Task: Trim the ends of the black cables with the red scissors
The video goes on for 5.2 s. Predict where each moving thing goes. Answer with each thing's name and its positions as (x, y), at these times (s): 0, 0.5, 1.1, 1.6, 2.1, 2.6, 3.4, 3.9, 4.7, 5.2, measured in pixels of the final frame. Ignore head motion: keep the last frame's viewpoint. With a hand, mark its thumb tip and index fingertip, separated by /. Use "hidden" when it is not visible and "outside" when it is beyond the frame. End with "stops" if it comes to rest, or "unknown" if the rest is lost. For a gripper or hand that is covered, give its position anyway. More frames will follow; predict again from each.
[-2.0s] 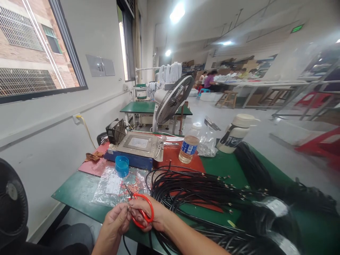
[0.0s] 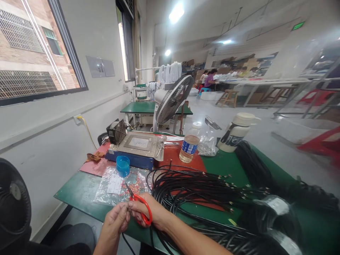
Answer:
red-handled scissors: (137, 201) (138, 200) (137, 202) (140, 195) (139, 195) (136, 194) (138, 199) (138, 197) (133, 183) (128, 158)
single black cable: (126, 239) (125, 239) (124, 240) (125, 240) (124, 240) (125, 240) (124, 237) (124, 238) (134, 220) (135, 195)
left hand: (126, 204)/(131, 210) (127, 205)/(131, 211) (126, 204)/(130, 212) (129, 204)/(130, 216) (127, 203)/(130, 207) (127, 205)/(130, 212) (125, 205)/(128, 204) (128, 205)/(130, 203) unknown
right hand: (128, 202)/(134, 216) (129, 198)/(133, 214) (126, 205)/(133, 214) (133, 194)/(131, 204) (128, 201)/(129, 203) (127, 207)/(126, 200) (127, 203)/(132, 206) (127, 201)/(134, 205) (123, 182)/(125, 184) (121, 159)/(125, 162)

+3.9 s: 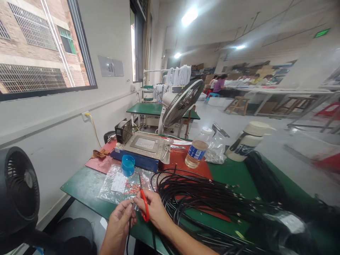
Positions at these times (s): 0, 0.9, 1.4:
red-handled scissors: (143, 197) (140, 183) (135, 158)
single black cable: (129, 235) (140, 219) (139, 194)
right hand: (133, 199)/(139, 205) (130, 180)/(131, 183) (127, 157)/(131, 161)

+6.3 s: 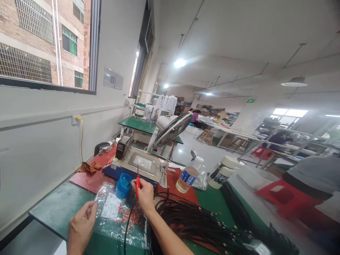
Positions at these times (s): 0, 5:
red-handled scissors: (138, 183) (125, 226)
left hand: (98, 205)/(97, 209) (118, 238)/(120, 253)
right hand: (133, 182)/(132, 183) (114, 240)/(113, 244)

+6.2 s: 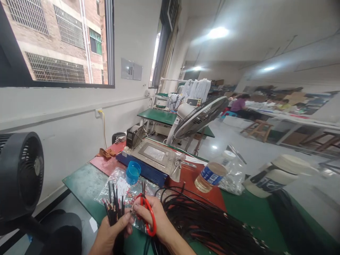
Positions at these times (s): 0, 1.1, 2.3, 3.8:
red-handled scissors: (146, 208) (138, 213) (142, 205) (147, 202)
bundle of black cables: (115, 216) (107, 212) (116, 213) (114, 208)
left hand: (132, 211)/(132, 214) (123, 205)/(122, 206) (131, 209)/(129, 224) (129, 205)/(129, 205)
right hand: (133, 205)/(136, 211) (139, 207)/(141, 211) (133, 216)/(132, 211) (138, 201)/(142, 212)

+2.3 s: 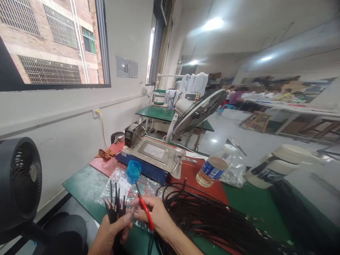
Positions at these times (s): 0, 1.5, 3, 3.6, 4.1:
left hand: (132, 210)/(131, 225) (130, 206)/(130, 206) (132, 207)/(131, 226) (132, 210)/(133, 224) (134, 214)/(134, 231)
right hand: (134, 217)/(134, 212) (138, 202)/(144, 212) (132, 217)/(138, 221) (135, 209)/(137, 217) (140, 201)/(134, 211)

